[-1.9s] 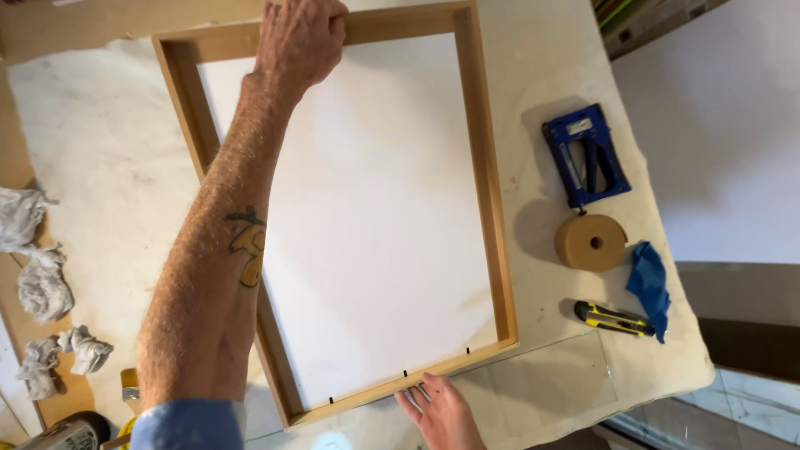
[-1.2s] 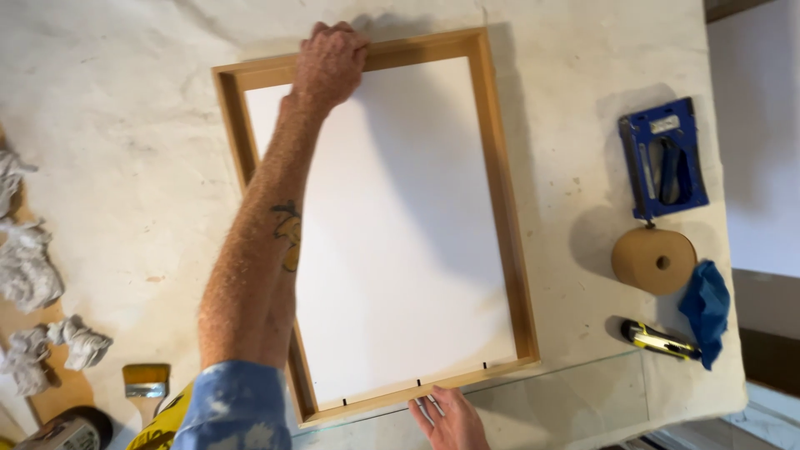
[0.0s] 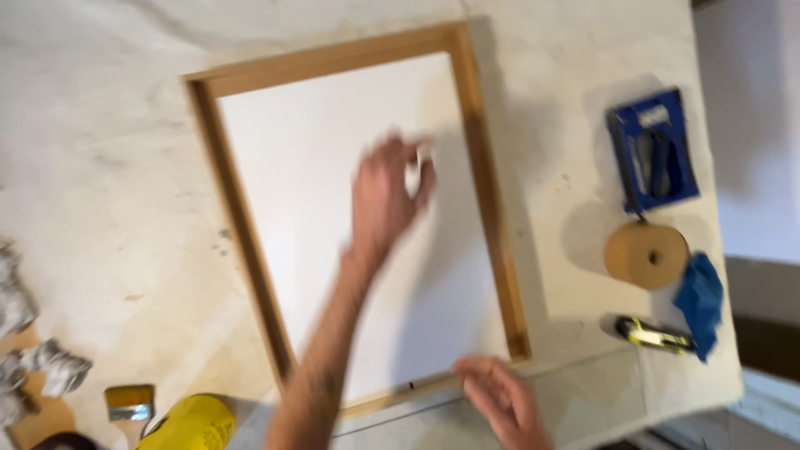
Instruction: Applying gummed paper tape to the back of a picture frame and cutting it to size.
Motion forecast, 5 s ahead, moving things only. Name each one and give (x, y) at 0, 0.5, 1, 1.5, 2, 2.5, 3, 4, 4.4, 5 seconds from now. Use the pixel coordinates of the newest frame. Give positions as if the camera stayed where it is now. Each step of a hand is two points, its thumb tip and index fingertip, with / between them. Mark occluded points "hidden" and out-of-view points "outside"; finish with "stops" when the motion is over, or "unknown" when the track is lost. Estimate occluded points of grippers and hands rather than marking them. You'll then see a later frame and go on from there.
wooden picture frame with white backing: (362, 225) (378, 222) (385, 218) (362, 228) stops
roll of brown gummed paper tape: (646, 255) (646, 255) (646, 255) (646, 255) (646, 255) (646, 255) (713, 335) (595, 329) (606, 349) (622, 384)
yellow and black utility knife: (654, 335) (654, 335) (654, 335) (654, 335) (654, 335) (654, 335) (654, 335) (664, 331) outside outside
left hand: (421, 166)/(424, 147) (321, 384)/(270, 364) (286, 391)/(266, 365) (294, 390)/(277, 366) (291, 386)/(275, 370) (652, 303)/(658, 222) (727, 380)/(691, 287) (582, 359)/(613, 304) (606, 393)/(612, 325) (660, 419)/(610, 366)
right hand: (468, 380)/(453, 368) (251, 112)/(216, 93) (250, 110)/(220, 89) (352, 222)/(333, 213) (518, 325)/(547, 283) (676, 426)/(670, 400) (716, 411)/(719, 371) (671, 361)/(696, 336) (754, 448)/(759, 443) outside

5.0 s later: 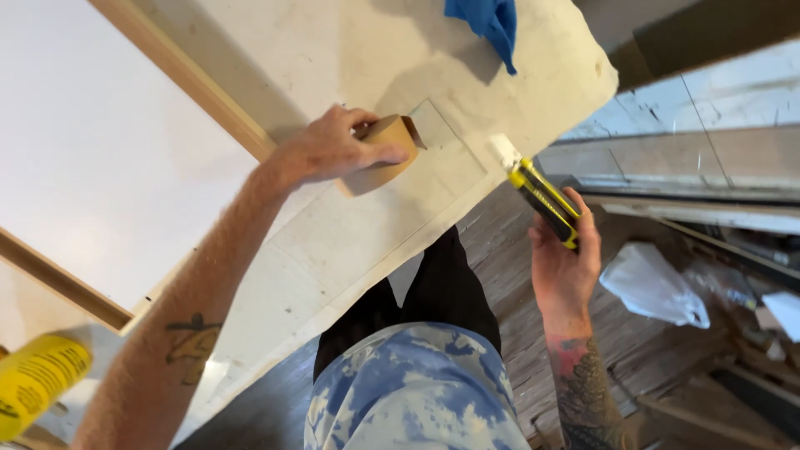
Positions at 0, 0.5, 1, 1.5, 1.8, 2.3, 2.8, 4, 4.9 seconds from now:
roll of brown gummed paper tape: (379, 153) (391, 137) (372, 140) (294, 128) (297, 125) (299, 125) (298, 125) (299, 125) (292, 125)
yellow and black utility knife: (541, 198) (476, 106) (442, 100) (459, 106) (486, 155) (434, 200) (431, 197) (427, 196) (482, 215)
left hand: (412, 169)/(383, 139) (438, 150)/(394, 130) (407, 145)/(385, 118) (380, 157)/(403, 128) (367, 157)/(417, 132) (383, 153)/(424, 132) (390, 158)/(424, 137) (389, 159)/(425, 137) (383, 149)/(407, 134)
right hand: (577, 216)/(569, 189) (445, 142)/(461, 122) (416, 128)/(447, 110) (422, 134)/(456, 121) (457, 164)/(484, 152) (428, 214)/(445, 182) (427, 212)/(443, 179) (423, 220)/(440, 185) (467, 215)/(498, 198)

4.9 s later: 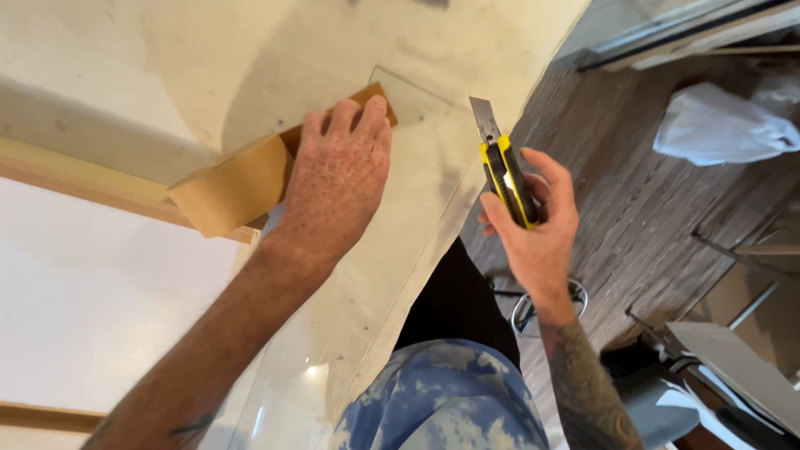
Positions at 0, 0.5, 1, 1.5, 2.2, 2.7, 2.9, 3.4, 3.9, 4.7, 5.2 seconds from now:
roll of brown gummed paper tape: (232, 188) (214, 199) (251, 183) (253, 136) (94, 427) outside outside outside (173, 440) (174, 437) (174, 430)
yellow and black utility knife: (506, 175) (598, 113) (485, 37) (489, 72) stops
left hand: (353, 159)/(373, 127) (355, 178)/(355, 129) (272, 245)/(215, 142) (295, 166)/(227, 121) (261, 446)/(294, 372) outside outside outside outside outside outside
right hand: (489, 193)/(519, 155) (577, 132)/(609, 83) (482, 66)/outside (332, 247)/(299, 175) outside/(96, 394) outside/(170, 429) outside (217, 413)/(151, 395) (229, 398)/(169, 376) (242, 365)/(176, 353) (245, 351)/(177, 343)

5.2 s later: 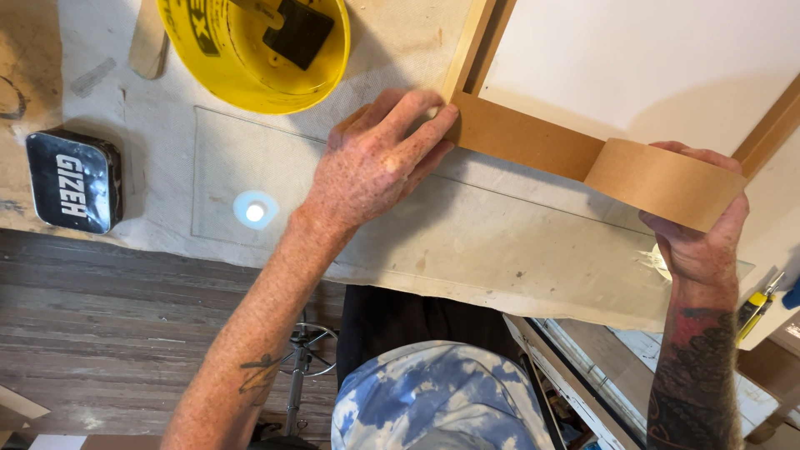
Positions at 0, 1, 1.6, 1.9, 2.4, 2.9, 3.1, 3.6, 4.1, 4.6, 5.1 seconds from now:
roll of brown gummed paper tape: (664, 185) (674, 190) (685, 204) (769, 229) outside outside outside outside outside (792, 236) outside
left hand: (446, 129)/(449, 111) (425, 125)/(455, 116) (463, 140)/(467, 132) (448, 145)/(456, 124) (440, 140)/(449, 132) (418, 142)/(438, 128) (417, 142)/(440, 129) (445, 144)/(458, 134) (462, 149)/(465, 141) (483, 111)/(483, 112) (706, 209)/(742, 175)
right hand: (639, 214)/(694, 157) (647, 214)/(690, 159) (655, 228)/(694, 171) (739, 249)/(790, 198) outside outside (794, 255)/outside (777, 246)/outside (760, 245)/outside (775, 253)/outside (798, 253)/outside

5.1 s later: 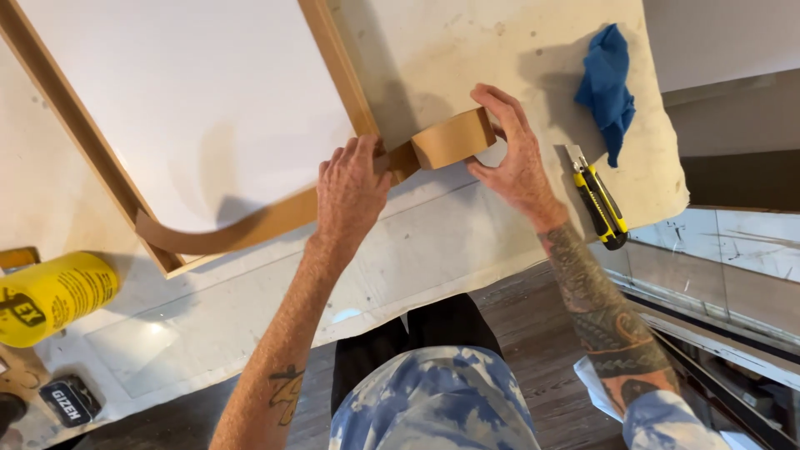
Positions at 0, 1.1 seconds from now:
roll of brown gummed paper tape: (452, 138) (488, 56)
left hand: (388, 178)/(377, 144) (498, 162)/(481, 148)
right hand: (466, 158)/(474, 97) (502, 166)/(503, 121)

